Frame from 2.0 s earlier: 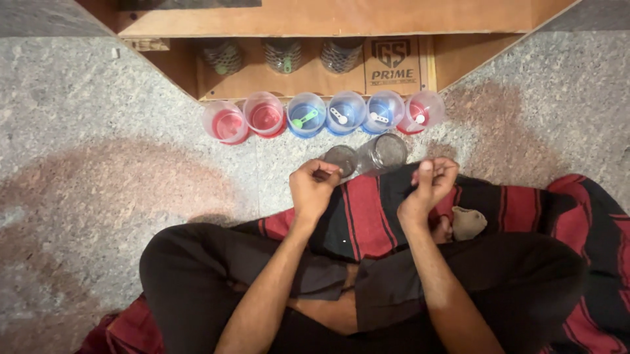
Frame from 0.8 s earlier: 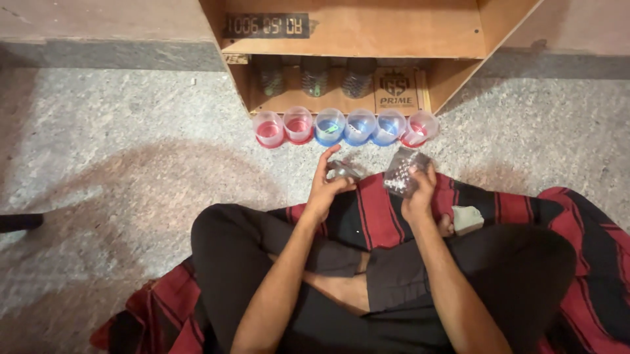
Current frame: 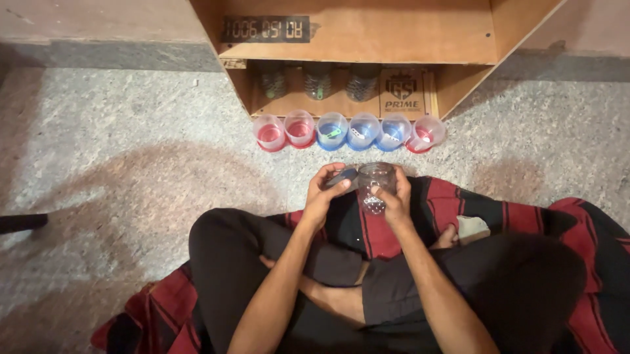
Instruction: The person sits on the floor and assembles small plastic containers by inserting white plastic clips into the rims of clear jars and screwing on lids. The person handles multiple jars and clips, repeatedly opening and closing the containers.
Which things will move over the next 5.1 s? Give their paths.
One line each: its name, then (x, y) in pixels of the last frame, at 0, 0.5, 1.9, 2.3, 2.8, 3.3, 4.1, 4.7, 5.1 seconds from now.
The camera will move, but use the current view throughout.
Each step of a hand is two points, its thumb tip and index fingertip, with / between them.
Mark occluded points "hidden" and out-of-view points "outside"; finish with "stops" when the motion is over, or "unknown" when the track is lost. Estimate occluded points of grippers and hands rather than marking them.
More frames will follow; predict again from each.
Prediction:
left hand: (348, 183)/(343, 166) (348, 178)/(344, 168) (347, 180)/(347, 159) (350, 181)/(347, 160) (350, 178)/(348, 158) (352, 178)/(350, 158) (353, 181)/(351, 159) (353, 179)/(350, 158) (334, 166)/(338, 152)
right hand: (374, 188)/(379, 166) (373, 182)/(379, 163) (365, 186)/(388, 160) (368, 188)/(384, 159) (366, 186)/(382, 157) (369, 186)/(384, 157) (364, 185)/(385, 157) stops

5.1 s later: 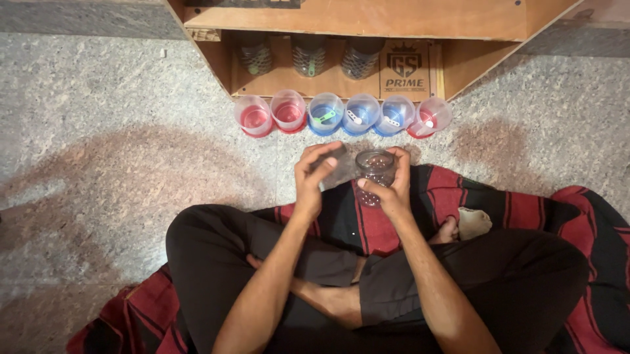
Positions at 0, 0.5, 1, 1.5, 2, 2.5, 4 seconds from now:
clear textured jar: (374, 176) (377, 179) (376, 181) (364, 193) (363, 194) (364, 194) (369, 183)
dark translucent jar lid: (337, 167) (340, 168) (335, 168) (331, 178) (332, 179) (333, 179) (336, 158)
left hand: (333, 164)/(337, 147) (333, 169)/(334, 148) (342, 165)/(341, 152) (346, 183)/(350, 176) (349, 189)/(346, 186) (351, 190)/(345, 186) (352, 161)/(347, 142)
right hand: (360, 181)/(385, 152) (381, 183)/(386, 150) (381, 188)/(384, 154) (369, 196)/(363, 163) (366, 200)/(362, 167) (365, 200)/(362, 168) (361, 186)/(375, 159)

